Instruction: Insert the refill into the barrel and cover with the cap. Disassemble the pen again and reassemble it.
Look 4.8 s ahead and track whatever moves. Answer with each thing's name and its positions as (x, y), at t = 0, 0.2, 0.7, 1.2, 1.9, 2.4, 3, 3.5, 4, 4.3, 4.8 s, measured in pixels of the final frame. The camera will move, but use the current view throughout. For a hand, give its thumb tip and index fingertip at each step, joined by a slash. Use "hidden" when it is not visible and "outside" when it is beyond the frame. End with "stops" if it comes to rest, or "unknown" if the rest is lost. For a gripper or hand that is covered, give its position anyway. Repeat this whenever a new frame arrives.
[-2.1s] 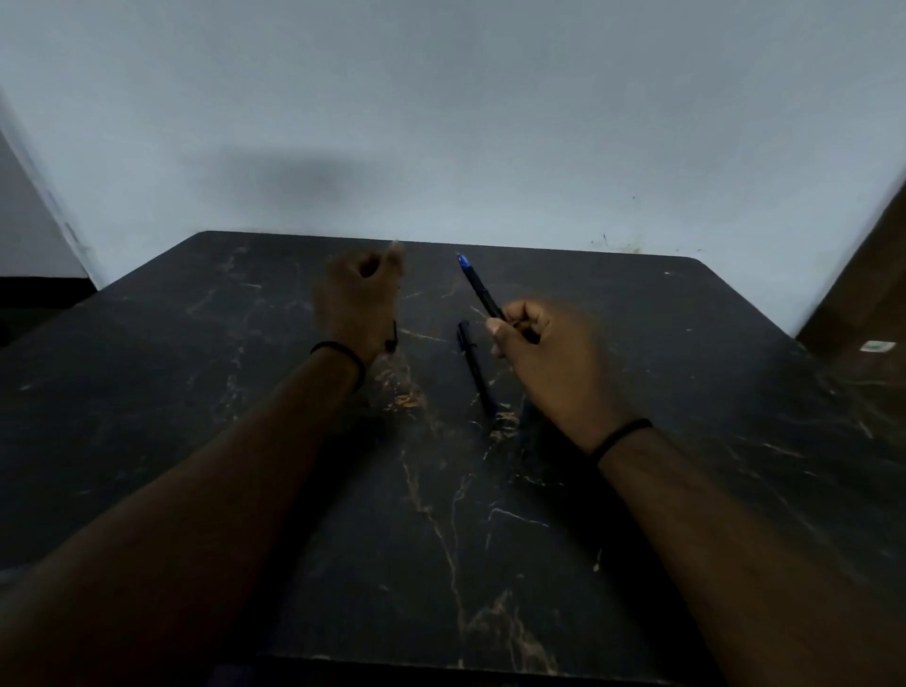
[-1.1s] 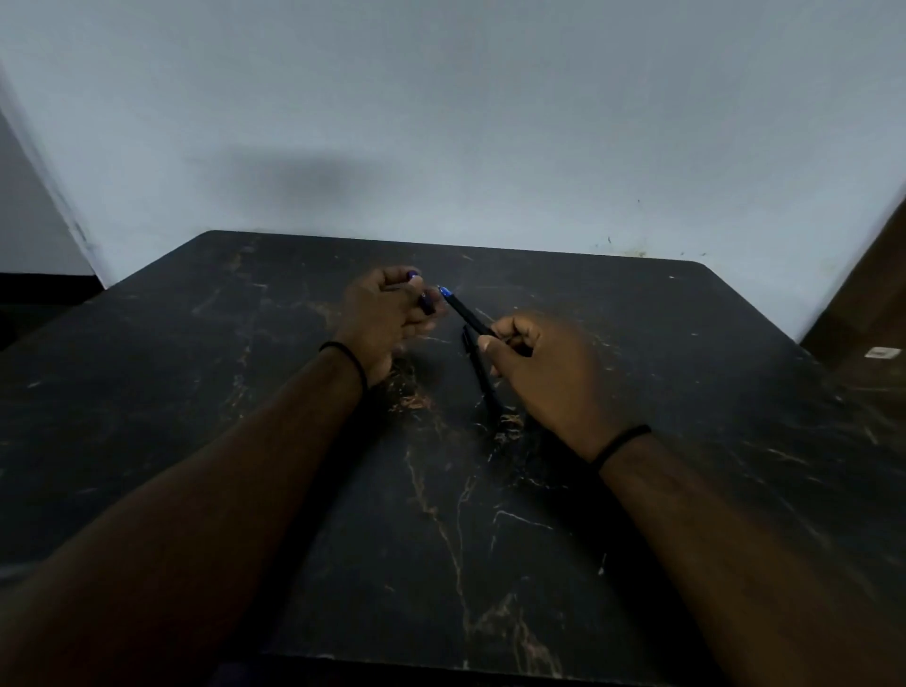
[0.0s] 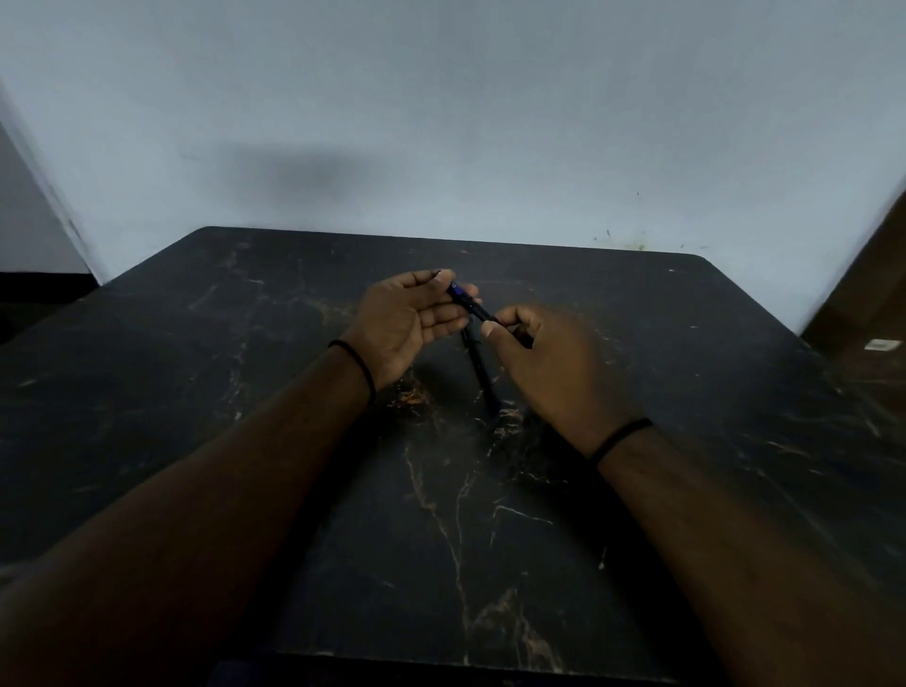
black pen with blue tip: (500, 324) (500, 318) (505, 302) (567, 293) (475, 351) (468, 358) (458, 369) stops
black pen cap: (462, 296) (467, 293) (476, 271) (564, 251) (474, 322) (468, 329) (464, 331) stops
black pen barrel: (483, 377) (483, 377) (483, 377) (461, 368) (431, 356) (431, 356) (463, 315) (477, 314) (510, 349) (506, 355) (512, 343)
black pen cap: (469, 339) (469, 339) (469, 339) (449, 322) (425, 301) (425, 302) (471, 258) (452, 266) (473, 284) stops
left hand: (445, 277)/(456, 278) (460, 277)/(469, 280) (459, 263)/(467, 293) (488, 335)/(461, 349) (432, 309)/(412, 335) (435, 308)/(415, 335) (468, 277)/(467, 302) (453, 263)/(469, 271) (469, 260)/(500, 269) (476, 273)/(501, 281) (474, 269)/(496, 280)
right hand: (490, 317)/(496, 330) (494, 313)/(501, 334) (507, 302)/(509, 328) (563, 281)/(564, 289) (463, 343)/(487, 362) (462, 339)/(491, 366) (480, 294)/(478, 324) (479, 326)/(476, 337) (493, 301)/(475, 322) (494, 302)/(479, 336) (491, 300)/(499, 353)

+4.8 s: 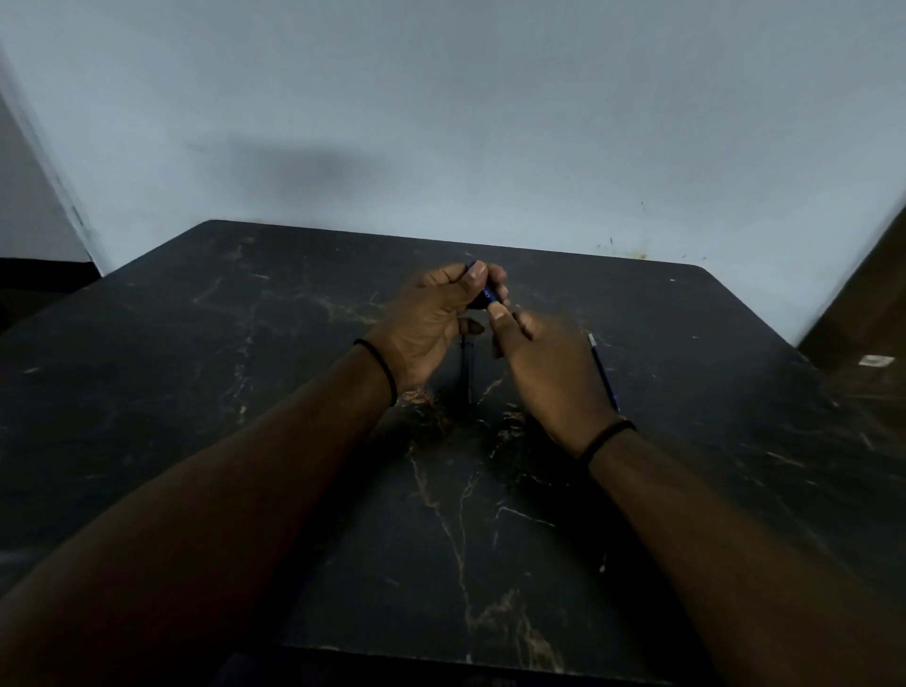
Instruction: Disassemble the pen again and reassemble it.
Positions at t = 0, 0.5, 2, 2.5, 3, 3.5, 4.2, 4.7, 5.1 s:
black pen cap: (486, 289) (419, 273) hidden hidden hidden hidden hidden hidden hidden
black pen grip section with blue cone: hidden (487, 307) (488, 295) (485, 280) (470, 279) stops
left hand: (483, 271)/(504, 284) (418, 246)/(422, 262) (484, 278)/(511, 274) (482, 267)/(497, 271) (464, 263)/(488, 261) (466, 269)/(484, 268) (467, 271)/(491, 271) stops
right hand: (499, 303)/(505, 355) (500, 317)/(492, 343) (497, 315)/(465, 345) (498, 303)/(495, 339) (508, 314)/(484, 337) (511, 301)/(485, 325) (490, 327)/(491, 330) stops

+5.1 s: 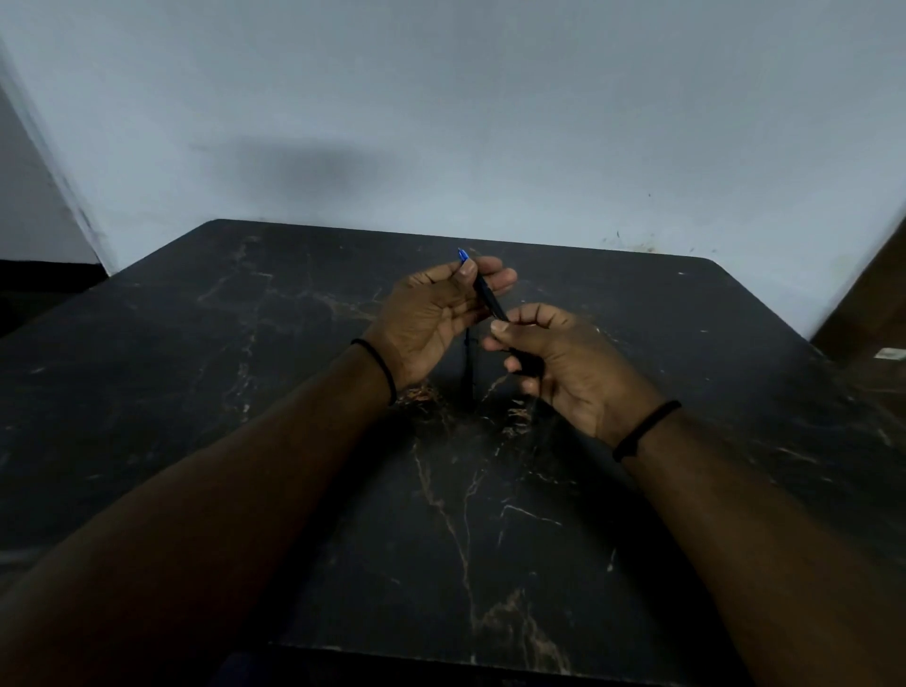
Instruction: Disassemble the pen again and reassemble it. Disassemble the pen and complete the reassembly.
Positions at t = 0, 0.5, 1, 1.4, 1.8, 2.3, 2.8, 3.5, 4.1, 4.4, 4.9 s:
black pen barrel: (518, 346) (517, 348) (517, 348) (517, 349) (517, 355) (520, 355) (525, 363) (529, 363) (530, 359) (555, 331) (530, 328)
black pen grip section with blue cone: (473, 272) (473, 272) (475, 273) (476, 274) (478, 277) (476, 274) (420, 249) hidden hidden hidden (410, 339)
blue ink refill: hidden hidden hidden hidden hidden hidden (483, 303) (488, 306) (494, 299) (554, 254) (578, 246)
left hand: (474, 270)/(497, 268) (474, 270)/(498, 269) (474, 271)/(500, 271) (476, 273)/(500, 273) (478, 273)/(503, 273) (478, 269)/(502, 271) (420, 236)/(431, 245) (430, 309)/(416, 325) (444, 283)/(426, 295) (516, 300)/(505, 318) (540, 325)/(533, 326)
right hand: (492, 326)/(497, 324) (492, 323)/(496, 323) (494, 323)/(495, 323) (497, 322)/(490, 327) (499, 319)/(485, 330) (499, 308)/(487, 309) (496, 314)/(485, 329) (501, 318)/(490, 328) (506, 315)/(497, 323) (556, 278)/(547, 278) (578, 254)/(576, 253)

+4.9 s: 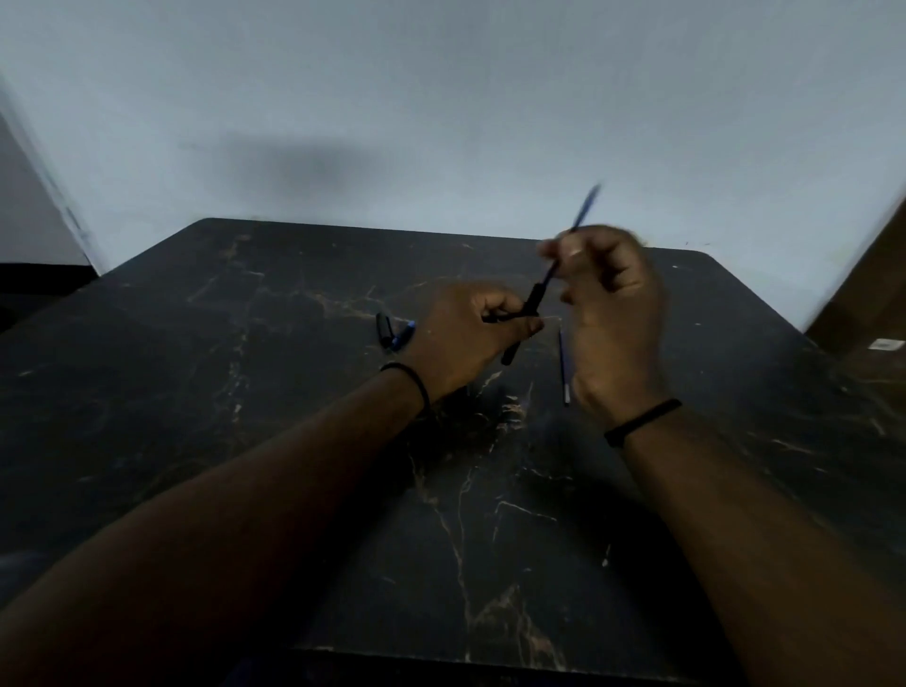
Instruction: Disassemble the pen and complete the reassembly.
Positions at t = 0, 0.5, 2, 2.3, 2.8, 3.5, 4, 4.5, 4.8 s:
black pen barrel: (522, 323) (517, 320) (504, 315) stops
blue ink refill: (569, 239) (649, 248) (627, 316) (619, 353) (613, 359) (591, 340) (595, 338) (595, 338) hidden
left hand: (533, 320)/(526, 321) (528, 314)/(530, 309) (516, 306)/(516, 306) (516, 307)/(508, 316) stops
right hand: (569, 247)/(567, 246) (651, 245)/(645, 257) (638, 313)/(638, 322) (615, 336)/(640, 353) (605, 340)/(623, 349) (588, 350)/(602, 357) (589, 358)/(595, 356) (595, 334)/(604, 337) (584, 323)/(608, 346)

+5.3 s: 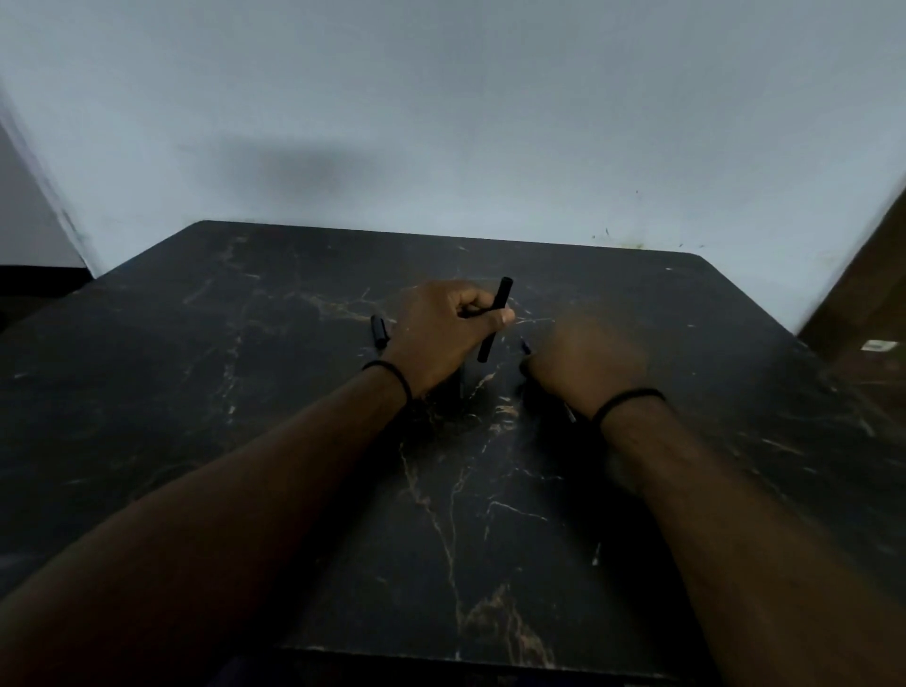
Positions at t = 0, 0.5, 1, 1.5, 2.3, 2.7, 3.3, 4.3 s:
black pen barrel: (495, 320) (484, 308) (486, 301) (490, 301) (508, 308) (506, 322) (501, 334) (501, 337)
black pen grip section with blue cone: hidden hidden hidden hidden hidden (397, 336) hidden (435, 267)
blue ink refill: (532, 358) (568, 271) (559, 249) (562, 247) (518, 247) (518, 251) (502, 262) (458, 305)
left hand: (508, 310)/(500, 317) (497, 302)/(492, 303) (501, 299)/(496, 299) (500, 302)/(501, 295) (518, 303)/(519, 298) (402, 277)/(384, 314) (406, 312)/(384, 312) (423, 262)/(438, 268)
right hand: (526, 348)/(548, 358) (556, 270)/(547, 267) (554, 246)/(524, 253) (560, 246)/(529, 252) (509, 282)/(518, 284) (502, 285)/(510, 293) (492, 296)/(504, 313) (469, 323)/(477, 338)

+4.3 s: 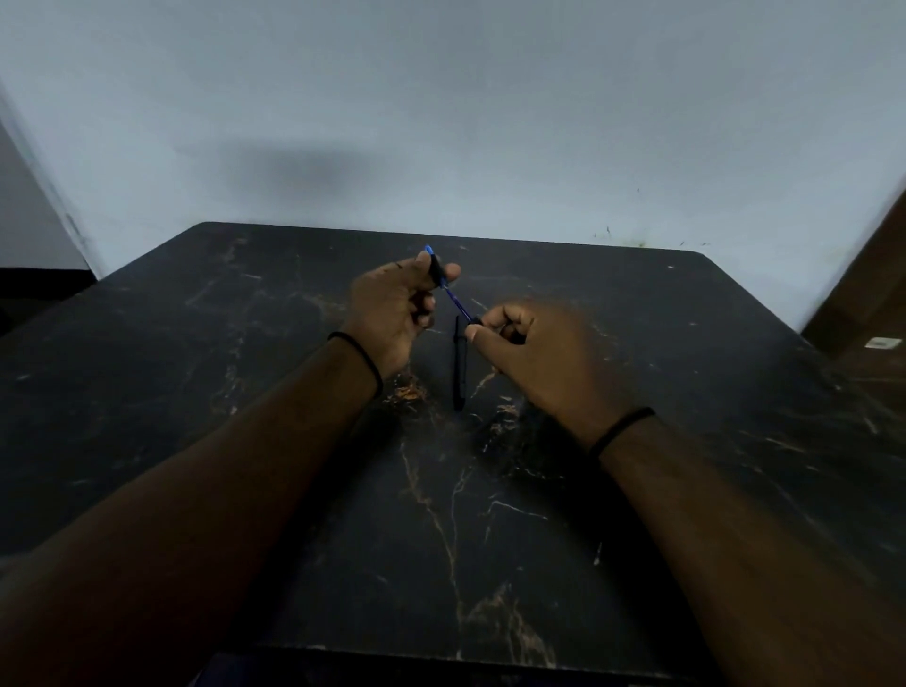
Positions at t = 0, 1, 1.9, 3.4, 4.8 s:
black pen barrel: (503, 336) (507, 336) (514, 330) (521, 311) (522, 318)
black pen grip section with blue cone: (436, 266) (439, 265) (449, 269) (466, 283) (470, 284)
left hand: (424, 261)/(439, 268) (428, 261)/(447, 269) (439, 265)/(452, 272) (467, 268)/(469, 287) (470, 271)/(474, 287)
right hand: (470, 322)/(478, 337) (473, 320)/(483, 341) (480, 316)/(487, 340) (497, 299)/(496, 313) (495, 314)/(511, 313)

